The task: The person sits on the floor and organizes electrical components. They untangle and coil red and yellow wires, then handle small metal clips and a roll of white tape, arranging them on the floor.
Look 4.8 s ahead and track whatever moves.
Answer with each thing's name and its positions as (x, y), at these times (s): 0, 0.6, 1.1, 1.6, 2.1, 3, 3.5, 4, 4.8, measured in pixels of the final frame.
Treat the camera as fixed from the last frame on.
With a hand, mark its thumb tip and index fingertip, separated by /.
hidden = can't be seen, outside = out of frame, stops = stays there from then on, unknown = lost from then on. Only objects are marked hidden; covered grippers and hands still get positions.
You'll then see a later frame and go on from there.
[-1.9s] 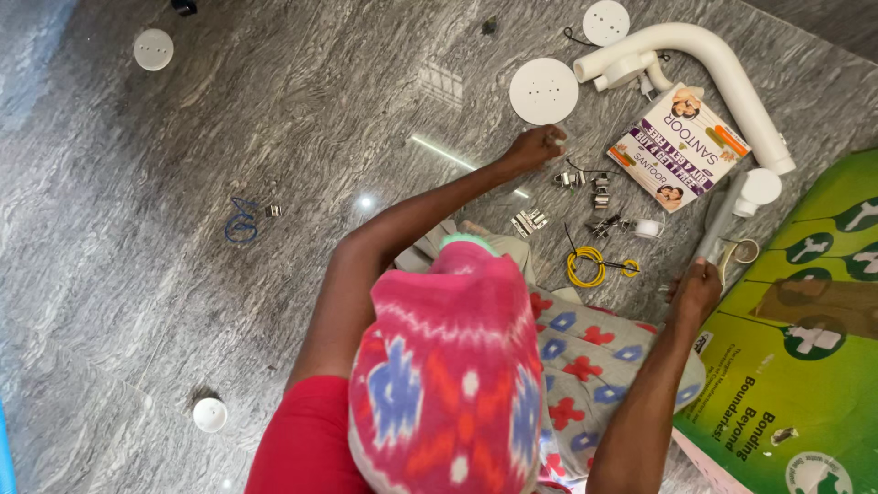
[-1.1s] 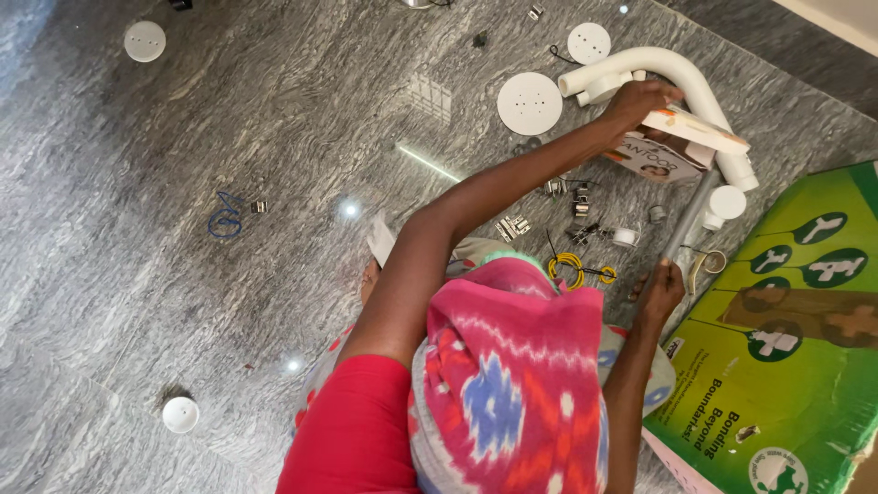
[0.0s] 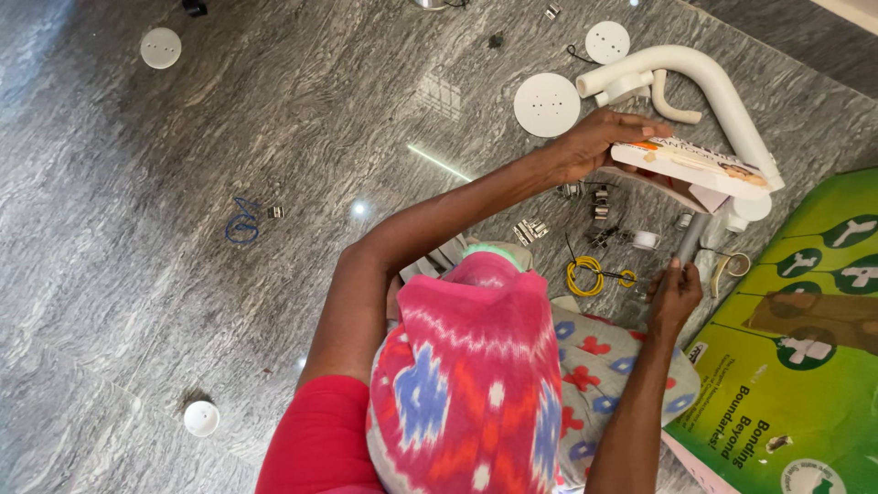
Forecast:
Santoor soap carton: (687, 172) (666, 186) (654, 217) (634, 151) (649, 141) hidden hidden hidden hidden
straight grey pipe: (689, 243) (653, 217) stops
red wire: hidden hidden hidden (654, 257) (635, 264) (596, 256) (599, 258) (607, 261) (592, 268)
left hand: (651, 132)/(667, 133) (633, 152)/(646, 155) (643, 218)/(657, 221) (606, 160)/(621, 158) (638, 144)/(655, 129) (578, 250)/(581, 246) (586, 266)/(580, 257) (600, 256)/(585, 257) (582, 262)/(591, 246)
right hand: (676, 262)/(669, 266) (684, 267)/(693, 260) (615, 232)/(623, 217) (647, 276)/(650, 270) (638, 277)/(657, 270) (600, 260)/(625, 237) (607, 267)/(616, 247) (610, 276)/(618, 257) (612, 271)/(621, 254)

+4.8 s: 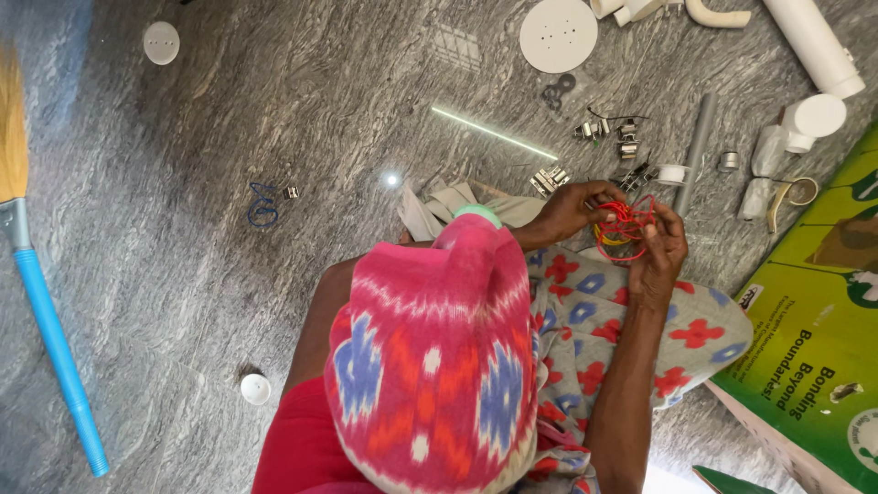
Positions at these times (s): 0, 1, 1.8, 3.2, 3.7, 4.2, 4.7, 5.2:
red wire: (626, 224) (625, 221) (627, 217) (635, 215) (641, 204) (678, 230) (692, 271) (698, 261)
left hand: (614, 218)/(624, 198) (603, 220)/(615, 207) (602, 214)/(616, 199) (591, 152)/(594, 147) (625, 145)/(632, 141) (732, 194)/(750, 185) (693, 226)/(712, 191) (677, 219)/(682, 208)
right hand: (647, 226)/(660, 205) (631, 227)/(645, 213) (634, 224)/(634, 215) (670, 229)/(659, 227) (667, 235)/(673, 212) (649, 258)/(726, 206) (729, 275)/(734, 259) (754, 272)/(758, 271)

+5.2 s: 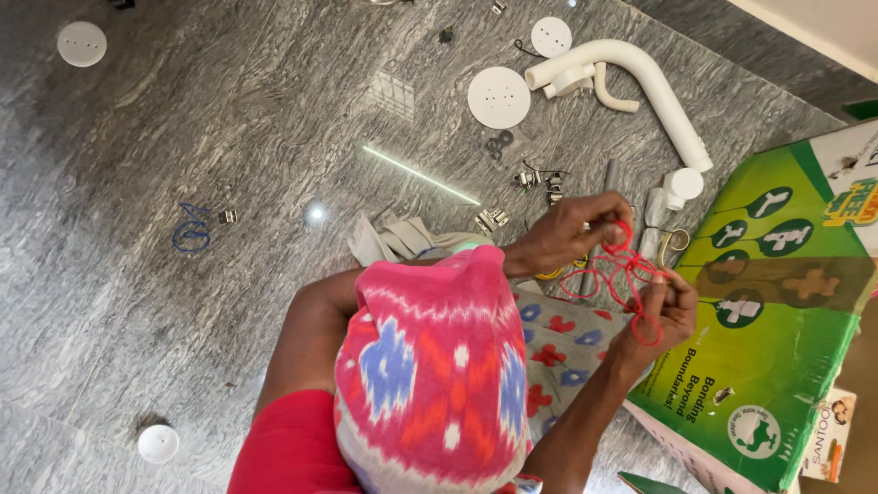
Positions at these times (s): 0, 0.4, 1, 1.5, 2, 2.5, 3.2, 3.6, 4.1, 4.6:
red wire: (627, 269) (626, 236) (646, 222) (676, 251) (658, 238) (638, 234) (695, 281) (777, 368) (755, 423) (748, 417)
left hand: (619, 232)/(621, 223) (545, 152)/(554, 146) (635, 235)/(643, 221) (638, 266)/(660, 242) (622, 235)/(633, 234) (622, 240)/(622, 243) (632, 242)/(632, 241) (745, 350)/(754, 339) (739, 428)/(755, 406) (733, 405)/(751, 402)
right hand: (659, 279)/(661, 278) (713, 314)/(719, 318) (639, 246)/(656, 231) (703, 264)/(717, 242) (628, 263)/(650, 244) (646, 253)/(646, 249) (782, 358)/(760, 351) (755, 402)/(738, 373) (751, 442)/(722, 429) (759, 432)/(769, 422)

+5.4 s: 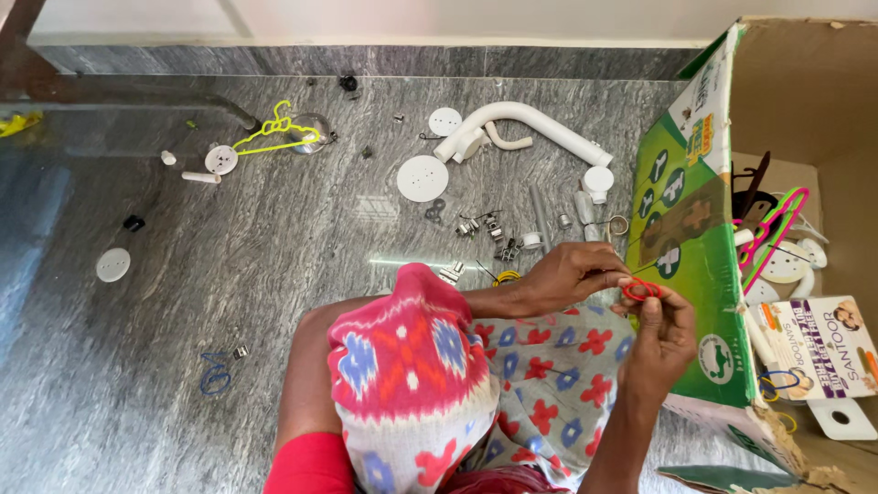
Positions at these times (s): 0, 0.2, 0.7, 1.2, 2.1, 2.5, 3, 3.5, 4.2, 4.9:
red wire: (641, 291) (624, 283) (621, 271) (608, 282) (614, 276) (614, 279) (603, 266) (611, 265) (608, 257) (592, 277)
left hand: (624, 283)/(628, 277) (614, 280)/(614, 268) (597, 271)/(597, 260) (592, 278)/(587, 268) (587, 276)/(602, 268) (594, 280)/(613, 265) (579, 269)/(595, 256) (596, 264)/(603, 248) (594, 256)/(611, 250) (591, 274)/(623, 229)
right hand: (653, 296)/(655, 286) (626, 295)/(633, 272) (617, 269)/(619, 257) (627, 307)/(625, 294) (625, 275)/(626, 263) (625, 276)/(622, 265) (600, 274)/(605, 257) (607, 280)/(618, 260) (595, 273)/(600, 261) (593, 283)/(598, 259)

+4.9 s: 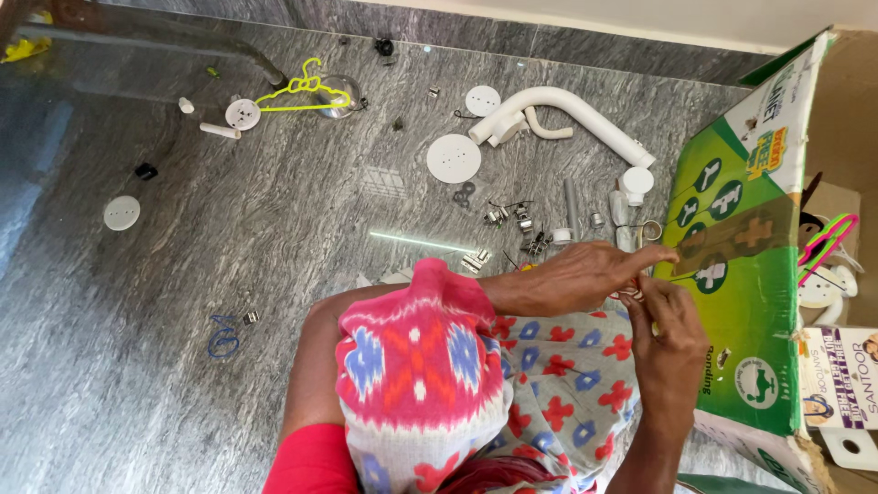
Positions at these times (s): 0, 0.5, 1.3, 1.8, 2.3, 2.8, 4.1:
red wire: (630, 294) (651, 281) (644, 286) (666, 280) (655, 284) (661, 285) (664, 296)
left hand: (625, 290)/(670, 249) (636, 288)/(660, 265) (633, 287)/(633, 273) (651, 286)/(650, 272) (629, 283)/(661, 260) (650, 287)/(668, 263) (637, 273)/(658, 268)
right hand: (631, 301)/(641, 277) (658, 283)/(663, 279) (638, 291)/(646, 286) (669, 288)/(665, 284) (649, 296)/(663, 281) (673, 291)/(668, 287) (686, 307)/(673, 300)

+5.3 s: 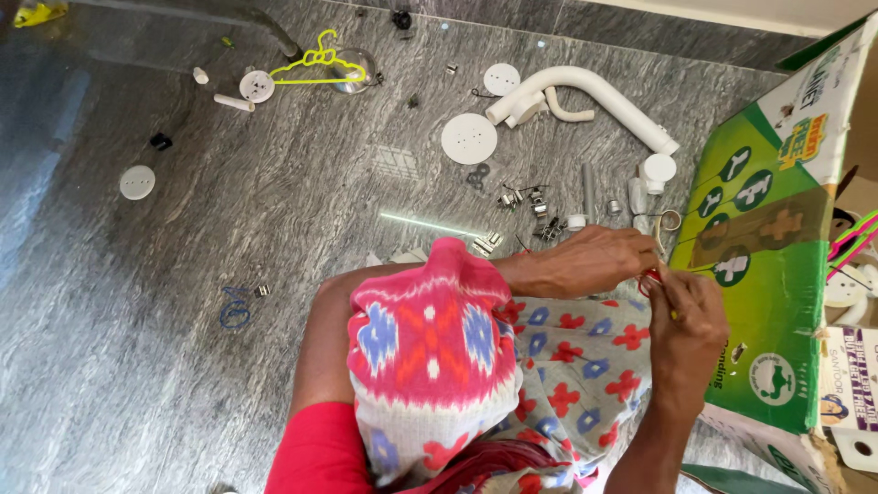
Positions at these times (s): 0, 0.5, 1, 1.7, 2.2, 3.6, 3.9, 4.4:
red wire: (652, 280) (674, 272) (650, 245) (513, 152) (513, 200) (488, 73) (536, 150) (542, 163)
left hand: (624, 271)/(648, 264) (662, 274)/(669, 254) (650, 244)/(669, 227) (490, 122)/(510, 101) (392, 8)/(396, 13) (443, 31)/(444, 38) (486, 139)/(484, 88) (545, 173)/(550, 172)
right hand: (648, 281)/(661, 265) (691, 271)/(695, 267) (645, 271)/(674, 242) (576, 325)/(573, 319) (644, 362)/(643, 359) (590, 177)/(581, 174) (582, 158)/(563, 155) (587, 171)/(574, 159)

